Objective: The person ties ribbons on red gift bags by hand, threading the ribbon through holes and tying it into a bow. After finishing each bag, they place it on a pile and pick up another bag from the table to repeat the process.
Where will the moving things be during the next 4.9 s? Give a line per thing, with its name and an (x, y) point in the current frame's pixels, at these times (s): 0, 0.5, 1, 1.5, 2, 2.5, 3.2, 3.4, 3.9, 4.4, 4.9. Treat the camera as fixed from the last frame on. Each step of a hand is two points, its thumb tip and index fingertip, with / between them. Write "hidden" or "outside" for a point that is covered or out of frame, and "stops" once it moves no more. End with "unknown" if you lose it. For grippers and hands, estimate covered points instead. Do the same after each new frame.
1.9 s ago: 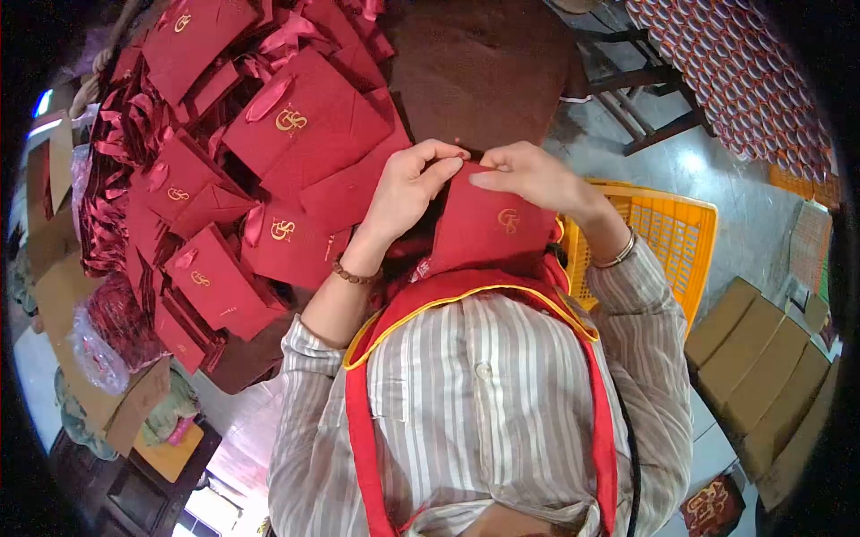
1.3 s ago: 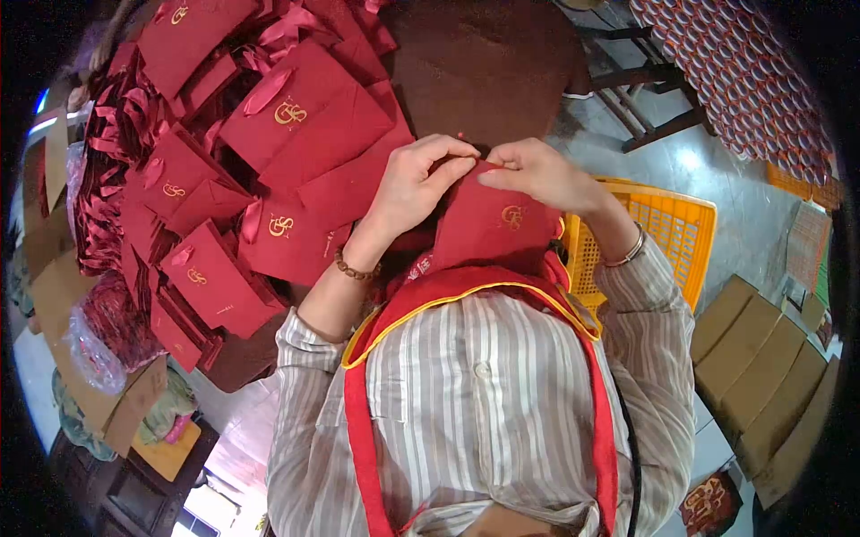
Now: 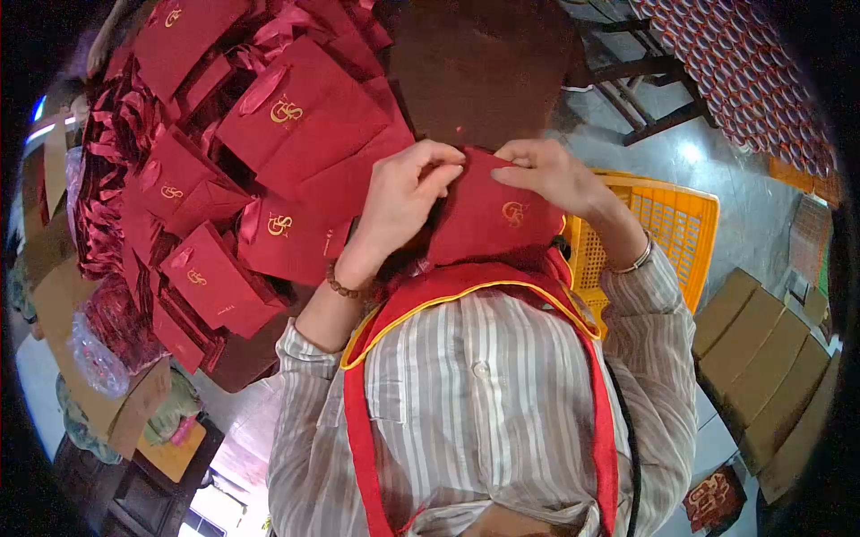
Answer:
left hand: (453, 169)/(456, 161) (454, 181)/(452, 166) (471, 178)/(465, 173) (470, 179)/(464, 174) (464, 189)/(463, 184) (465, 187)/(471, 181) (477, 175)/(476, 169) (469, 175)/(472, 163) (472, 179)/(473, 163) (479, 172)/(477, 161) (478, 174)/(479, 170)

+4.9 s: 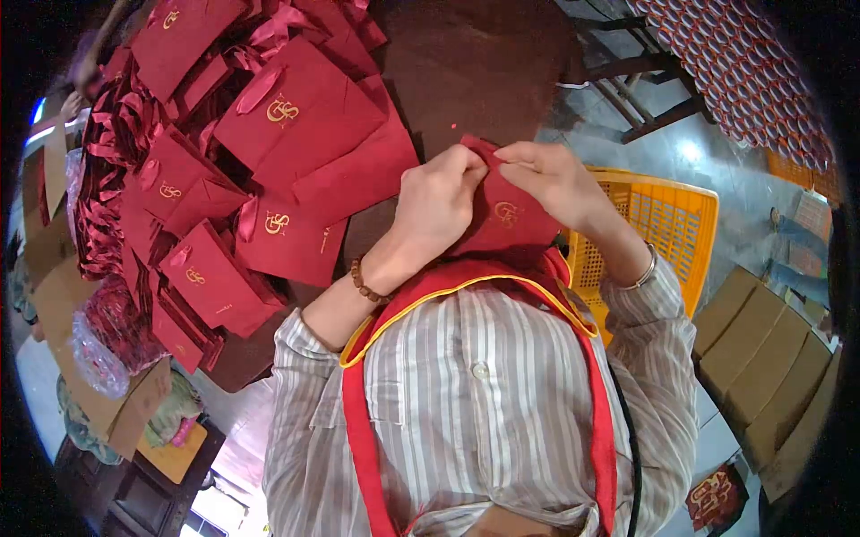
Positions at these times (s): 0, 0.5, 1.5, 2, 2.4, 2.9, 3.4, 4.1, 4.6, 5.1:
red paper gift bag with gold logo: (497, 211) (494, 212) (491, 210) (483, 212) stops
pink-red satin ribbon: hidden hidden hidden (428, 174) (450, 170) (435, 168) (459, 176) hidden hidden (467, 172)
left hand: (473, 169)/(474, 165) (473, 170)/(469, 166) (451, 155)/(451, 155) (436, 177)/(438, 160) (446, 176)/(444, 175) (434, 175)/(433, 164) (445, 182)/(443, 177) (445, 198)/(443, 194) (443, 190)/(446, 185) (453, 181)/(453, 175)
right hand: (504, 169)/(495, 161) (500, 170)/(489, 161) (492, 168)/(483, 166) (480, 170)/(471, 174) (469, 168)/(479, 176) (476, 183)/(468, 181) (482, 176)/(471, 166) (478, 182)/(468, 167) (476, 184)/(465, 171) (485, 175)/(473, 168)

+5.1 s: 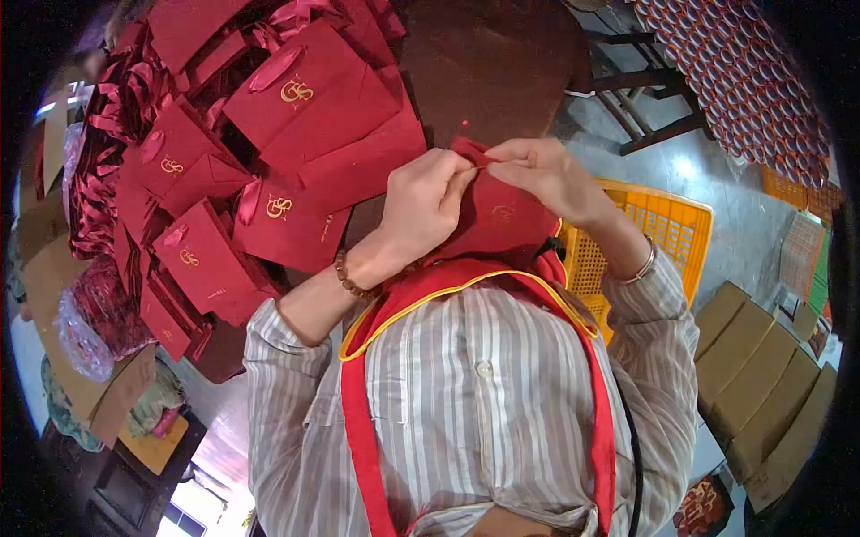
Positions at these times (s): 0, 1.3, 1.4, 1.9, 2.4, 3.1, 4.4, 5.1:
left hand: (465, 174)/(466, 168) (454, 178)/(452, 178) (453, 178)/(451, 178) (427, 172)/(425, 171) (448, 180)/(445, 181) (462, 186)/(460, 185) (464, 194)/(463, 193) (471, 183)/(466, 176)
right hand: (497, 170)/(485, 164) (490, 180)/(478, 158) (489, 182)/(478, 160) (478, 173)/(471, 169) (479, 176)/(479, 176) (490, 190)/(485, 179) (497, 173)/(490, 169) (495, 170)/(484, 163)

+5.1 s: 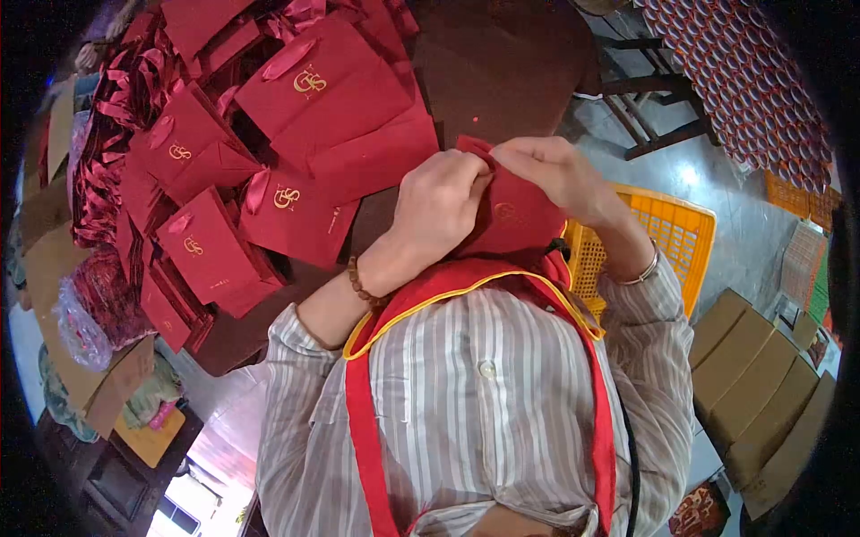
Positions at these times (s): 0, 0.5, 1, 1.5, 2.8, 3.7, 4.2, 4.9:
red paper gift bag with gold logo: (504, 209) (513, 217) (510, 212) (512, 213) (517, 191) (487, 184) (490, 196) (492, 199)
pink-red satin ribbon: hidden (478, 202) (479, 197) (496, 174) (483, 161) (540, 183) (426, 145) (492, 159)
left hand: (482, 178)/(477, 170) (487, 159)/(485, 159) (489, 152)/(483, 152) (490, 156)/(480, 159) (437, 227)/(451, 216) (551, 245)/(566, 235) (322, 125)/(335, 102) (493, 168)/(506, 160)
right hand: (506, 165)/(495, 159) (525, 169)/(508, 171) (505, 158)/(499, 169) (529, 91)/(512, 87) (550, 176)/(549, 178) (532, 179)/(527, 170) (526, 182)/(525, 179) (527, 179)/(523, 176)

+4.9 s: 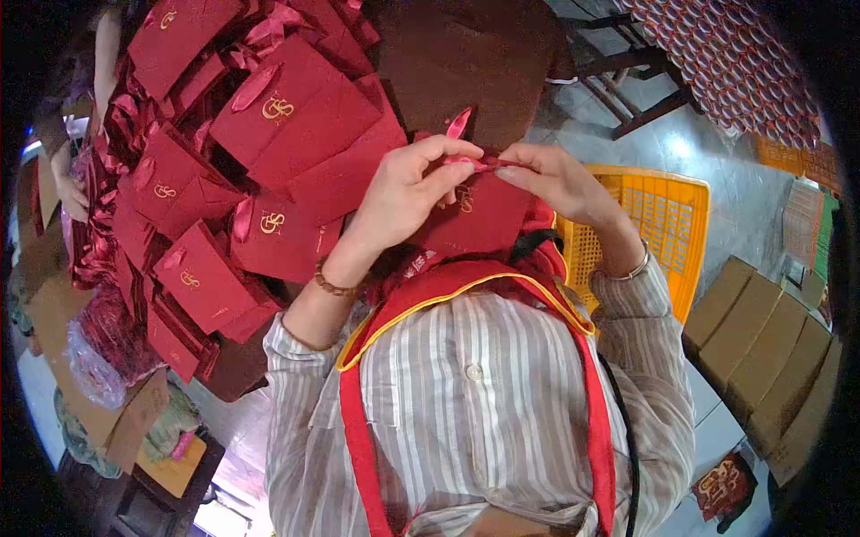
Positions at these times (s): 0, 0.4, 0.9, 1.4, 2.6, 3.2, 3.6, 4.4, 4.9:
red paper gift bag with gold logo: (470, 200) (473, 201) (480, 203) (469, 202) (480, 207) (493, 211) (481, 203) (475, 193) (481, 190)
pink-red satin ribbon: (464, 160) (463, 136) (460, 135) (461, 131) (462, 137) (456, 146) (449, 158) (453, 159) (459, 153)
left hand: (465, 169)/(478, 159) (476, 173)/(474, 162) (486, 173)/(483, 163) (466, 159)/(464, 150) (482, 181)/(484, 170) (485, 182)/(491, 176) (503, 202)/(516, 182) (511, 209)/(524, 197) (516, 201)/(523, 196)
right hand: (503, 175)/(499, 172) (499, 175)/(497, 174) (501, 164)/(497, 170) (497, 175)/(497, 174) (513, 182)/(503, 174) (514, 180)/(502, 165) (528, 188)/(509, 171) (538, 194)/(515, 171) (537, 183)/(524, 172)

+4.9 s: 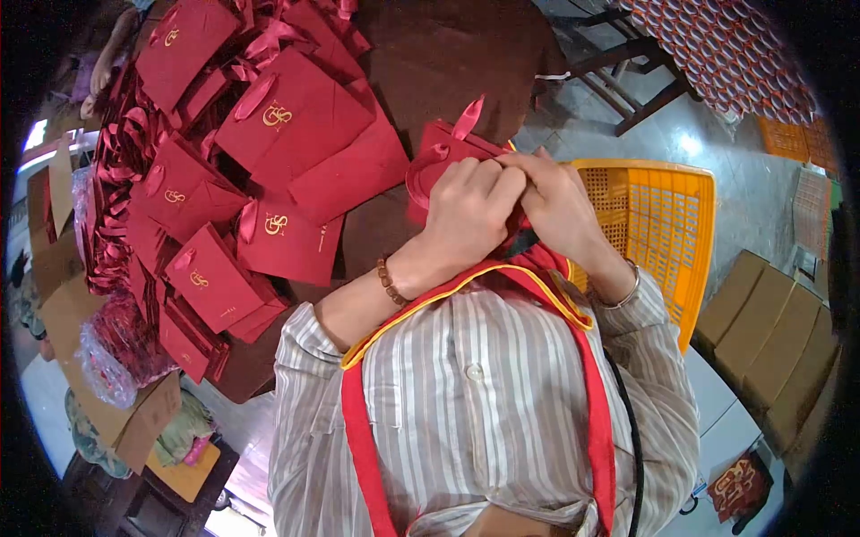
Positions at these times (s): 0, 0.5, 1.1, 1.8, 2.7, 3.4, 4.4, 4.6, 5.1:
red paper gift bag with gold logo: (468, 183) (485, 191) (496, 186) (486, 201) (487, 197) (481, 200) (469, 198) stops
pink-red satin ribbon: (443, 148) (455, 141) (465, 135) (458, 129) (448, 140) (465, 187) (473, 175) (472, 174) (465, 176)
left hand: (502, 191)/(507, 185) (488, 181)/(492, 180) (489, 184)/(496, 183) (490, 177)/(474, 147) (485, 172)/(482, 164) (470, 152)/(480, 140) (464, 147)/(473, 142) stops
right hand: (523, 173)/(510, 163) (518, 180)/(502, 165) (522, 183)/(503, 157) (509, 183)/(502, 158) (510, 183)/(501, 158) (531, 152)/(515, 157) (509, 160)/(501, 147) stops

